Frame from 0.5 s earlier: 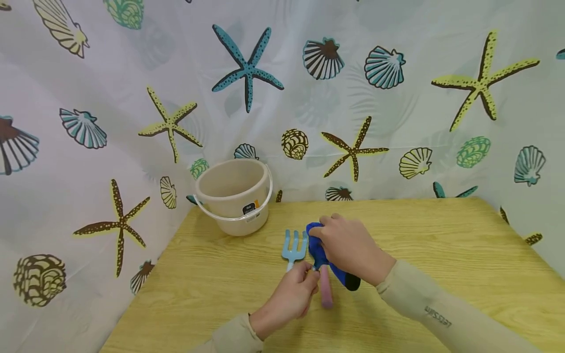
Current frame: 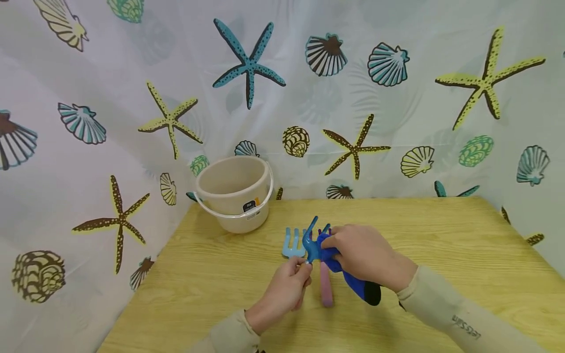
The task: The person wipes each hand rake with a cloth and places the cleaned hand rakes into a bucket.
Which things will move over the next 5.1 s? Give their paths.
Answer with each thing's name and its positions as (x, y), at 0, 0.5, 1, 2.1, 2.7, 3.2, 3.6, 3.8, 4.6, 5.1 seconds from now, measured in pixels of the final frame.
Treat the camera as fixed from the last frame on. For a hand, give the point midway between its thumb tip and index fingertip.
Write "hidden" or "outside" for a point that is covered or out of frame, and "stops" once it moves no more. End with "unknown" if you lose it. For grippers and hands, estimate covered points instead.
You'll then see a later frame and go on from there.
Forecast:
blue cloth with black trim: (342, 267) (330, 268) (341, 254) (338, 250) (336, 248) (351, 234) (341, 236) (337, 246) (319, 238) (317, 240)
right hand: (326, 250) (312, 243) (328, 235) (322, 224) (321, 226) (335, 202) (324, 204) (321, 217) (314, 232) (313, 242)

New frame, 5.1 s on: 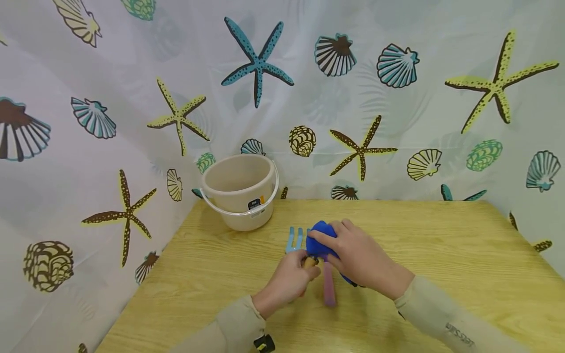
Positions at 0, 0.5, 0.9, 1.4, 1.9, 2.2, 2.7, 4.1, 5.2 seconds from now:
blue hand rake with wooden handle: (313, 261) (313, 262) (317, 258) (318, 257) (315, 256) (305, 247) (308, 251) (314, 257) (321, 259)
blue cloth with black trim: (322, 240) (319, 242) (326, 229) (321, 232) (330, 232) (319, 241) (326, 238) (354, 248) (361, 245)
right hand: (318, 242) (317, 245) (323, 232) (317, 232) (326, 232) (316, 244) (320, 244) (333, 219) (336, 216)

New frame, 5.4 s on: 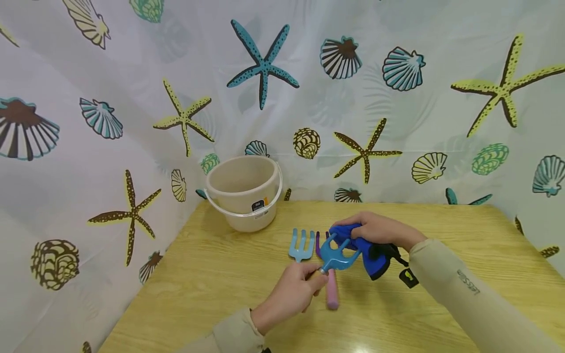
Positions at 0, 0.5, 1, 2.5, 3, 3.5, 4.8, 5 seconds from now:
blue hand rake with wooden handle: (328, 265) (322, 257) (323, 261) (319, 262) (313, 248) (315, 250) (320, 261) (314, 267)
blue cloth with black trim: (367, 250) (373, 238) (354, 233) (326, 237) (342, 239) (341, 231) (327, 234) (319, 241)
left hand: (328, 273) (324, 267) (326, 267) (324, 268) (313, 258) (318, 259) (325, 266) (324, 268)
right hand: (341, 228) (349, 210) (343, 223) (324, 249) (335, 250) (334, 240) (323, 237) (319, 246)

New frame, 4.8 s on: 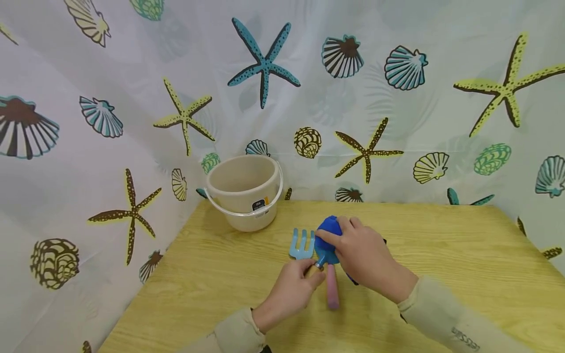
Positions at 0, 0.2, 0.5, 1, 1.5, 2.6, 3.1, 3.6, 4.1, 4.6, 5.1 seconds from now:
blue hand rake with wooden handle: (321, 261) (314, 267) (322, 261) (327, 265) (318, 256) (312, 246) (314, 253) (316, 254) (319, 259) (322, 264) (317, 268)
blue cloth with black trim: (328, 234) (320, 241) (332, 227) (369, 253) (347, 232) (333, 246) (337, 238) (337, 229) (331, 229) (326, 231) (319, 242)
right hand: (324, 238) (319, 246) (328, 226) (344, 227) (342, 231) (325, 255) (330, 243) (329, 235) (325, 235) (322, 235) (317, 248)

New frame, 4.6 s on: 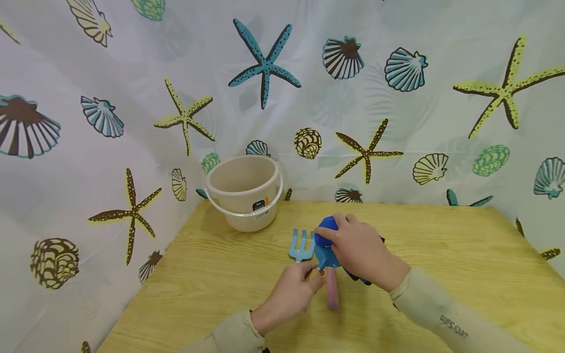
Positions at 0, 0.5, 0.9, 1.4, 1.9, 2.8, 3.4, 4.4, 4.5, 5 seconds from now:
blue cloth with black trim: (327, 231) (319, 242) (324, 233) (333, 227) (338, 233) (344, 228) (351, 220) (338, 244) (336, 245) (345, 237)
right hand: (322, 235) (317, 249) (319, 241) (326, 231) (333, 240) (337, 230) (344, 228) (336, 250) (336, 251) (341, 246)

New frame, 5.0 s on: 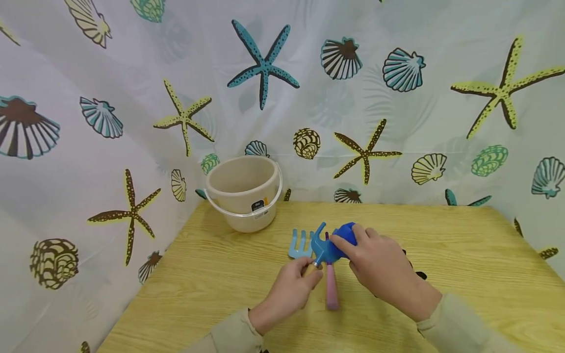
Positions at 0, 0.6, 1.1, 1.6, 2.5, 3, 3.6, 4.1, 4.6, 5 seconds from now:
blue hand rake with wooden handle: (319, 259) (319, 261) (319, 259) (313, 252) (319, 259) (315, 265) (317, 272) (325, 268) (322, 267) (320, 266)
blue cloth with black trim: (343, 237) (355, 241) (338, 242) (332, 248) (343, 234) (327, 245) (322, 251) (340, 236) (324, 245) (322, 240)
left hand: (323, 265) (323, 269) (324, 269) (321, 267) (323, 267) (323, 270) (327, 273) (324, 279) (324, 277) (322, 273)
right hand: (339, 246) (345, 237) (334, 246) (328, 254) (338, 238) (324, 254) (323, 248) (341, 234) (326, 243) (322, 236)

